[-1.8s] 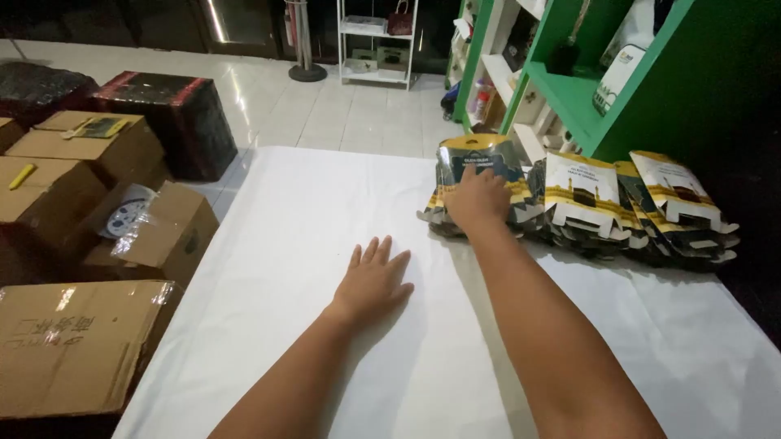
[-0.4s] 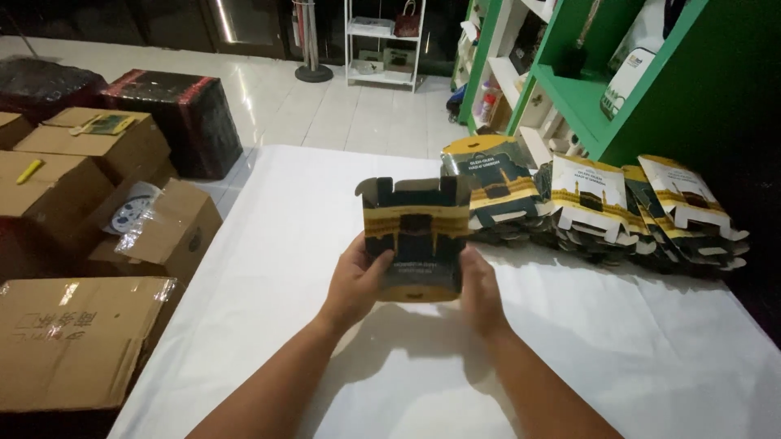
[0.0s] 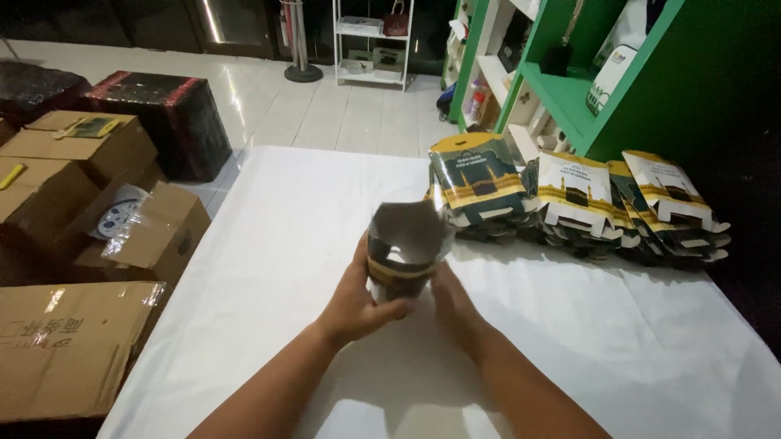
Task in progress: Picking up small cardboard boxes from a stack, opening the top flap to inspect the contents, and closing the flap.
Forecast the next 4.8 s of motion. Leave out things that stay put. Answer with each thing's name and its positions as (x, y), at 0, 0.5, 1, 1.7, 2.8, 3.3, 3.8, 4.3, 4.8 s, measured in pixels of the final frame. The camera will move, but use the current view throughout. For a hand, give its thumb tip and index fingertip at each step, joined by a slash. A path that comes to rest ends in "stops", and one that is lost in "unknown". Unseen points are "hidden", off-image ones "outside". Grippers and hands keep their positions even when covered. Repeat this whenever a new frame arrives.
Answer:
green and gold gift box: (406, 250) (415, 258) (408, 268) (401, 271) (408, 256) (413, 268) (408, 268) (410, 266) (418, 254)
left hand: (417, 302)/(386, 222) (432, 313)/(397, 221) (394, 284)/(398, 274) (376, 247)/(390, 242) (407, 288)/(406, 277) (386, 272)/(385, 229) (421, 324)/(417, 286) (414, 303)/(410, 287) (401, 279)/(388, 255)
right hand: (424, 261)/(406, 235) (419, 276)/(420, 241) (414, 282)/(406, 271) (424, 296)/(426, 271) (407, 293)/(412, 277) (443, 260)/(448, 244) (417, 305)/(414, 272) (414, 305)/(406, 283) (463, 271)/(449, 249)

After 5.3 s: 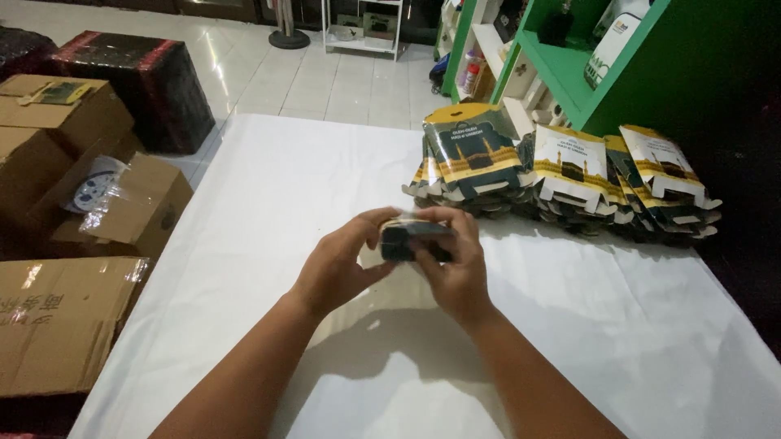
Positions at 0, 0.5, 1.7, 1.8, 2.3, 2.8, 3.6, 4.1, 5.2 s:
green and gold gift box: (412, 239) (413, 239) (395, 243) (394, 244) (384, 237) (391, 229) (413, 257) (405, 250) (401, 252)
left hand: (389, 263)/(380, 242) (397, 262)/(393, 244) (407, 268)/(408, 250) (405, 270)/(404, 253) (396, 255)/(389, 244) (369, 234)/(353, 188) (411, 311)/(413, 261) (407, 295)/(396, 245) (406, 284)/(397, 231)
right hand: (411, 245)/(416, 241) (407, 251)/(413, 236) (406, 253)/(410, 248) (402, 253)/(406, 244) (398, 262)/(406, 229) (407, 258)/(441, 207) (435, 240)/(425, 220) (410, 255)/(423, 210) (397, 281)/(415, 226)

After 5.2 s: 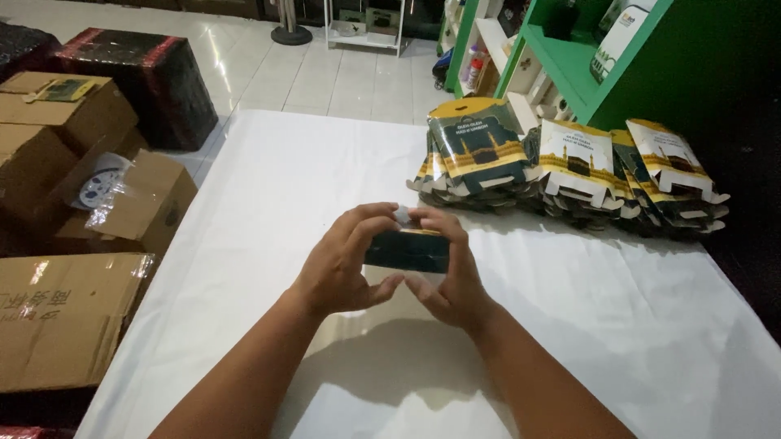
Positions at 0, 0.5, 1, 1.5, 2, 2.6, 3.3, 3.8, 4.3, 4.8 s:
green and gold gift box: (406, 248) (396, 212) (414, 208) (393, 233) (402, 251) (396, 247) (393, 249) (400, 253) (408, 256) (387, 255)
left hand: (411, 280)/(401, 226) (387, 227)/(363, 196) (395, 228)/(354, 187) (406, 269)/(383, 197) (407, 285)/(405, 218) (370, 225)/(387, 207) (392, 251)/(382, 235) (383, 236)/(391, 233) (411, 255)/(409, 239) (374, 218)/(348, 200)
right hand: (402, 277)/(420, 221) (415, 239)/(479, 183) (443, 217)/(472, 194) (452, 221)/(442, 215) (434, 282)/(411, 257) (422, 246)/(417, 223) (414, 250)/(429, 227) (427, 253)/(432, 247) (422, 237)/(431, 237) (391, 253)/(416, 217)

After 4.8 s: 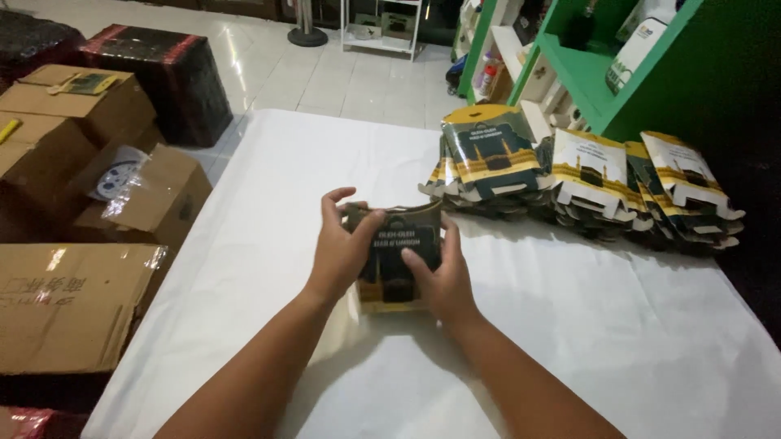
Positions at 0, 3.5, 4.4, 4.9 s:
green and gold gift box: (397, 256) (432, 260) (329, 198) (119, 297)
left hand: (387, 219)/(362, 200) (128, 326)/(138, 317) (313, 233)/(284, 202) (77, 290)/(47, 309)

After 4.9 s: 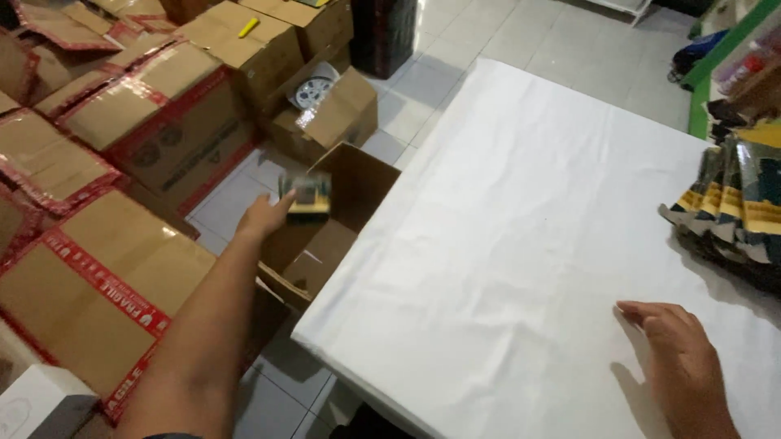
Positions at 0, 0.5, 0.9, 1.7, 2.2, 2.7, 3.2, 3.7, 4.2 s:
green and gold gift box: (759, 189) (759, 189) (762, 174) (637, 234) (610, 231) (623, 253) (647, 277) (627, 293) (616, 267)
left hand: (292, 185)/(264, 190) (569, 170)/(562, 145) (674, 303)/(661, 291) (565, 170)/(624, 234) (618, 254)/(626, 244) (713, 384)/(721, 240) (698, 380)/(738, 254) (699, 342)/(714, 343) (696, 284)/(758, 292)
right hand: (651, 315)/(619, 309) (644, 303)/(625, 295) (762, 213)/outside outside outside/(758, 251) (687, 319)/(707, 274) (737, 344)/outside (723, 358)/(726, 327) (737, 361)/outside

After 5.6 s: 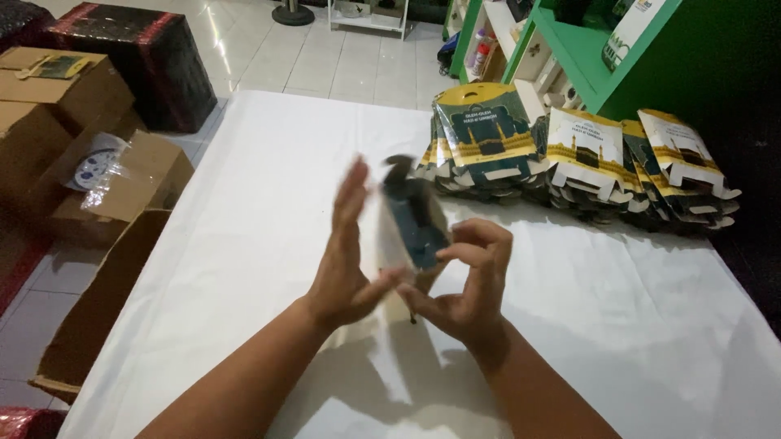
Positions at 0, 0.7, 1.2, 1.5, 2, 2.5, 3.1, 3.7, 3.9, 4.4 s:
green and gold gift box: (414, 226) (424, 222) (421, 233) (418, 225) (427, 224) (426, 236) (427, 238) (426, 238) (425, 237) (399, 232)
left hand: (405, 272)/(378, 192) (417, 283)/(419, 252) (410, 273)/(405, 260) (408, 272)/(403, 250) (400, 249)/(402, 229) (401, 254)/(399, 237) (406, 257)/(396, 251) (403, 259)/(406, 237) (402, 258)/(408, 237) (398, 250)/(410, 234)
right hand: (400, 287)/(439, 257) (419, 265)/(421, 246) (427, 273)/(442, 265) (424, 277)/(424, 264) (470, 256)/(470, 235) (414, 251)/(427, 244) (421, 247)/(429, 255) (414, 253)/(426, 259) (413, 255)/(426, 258) (416, 256)/(411, 221)

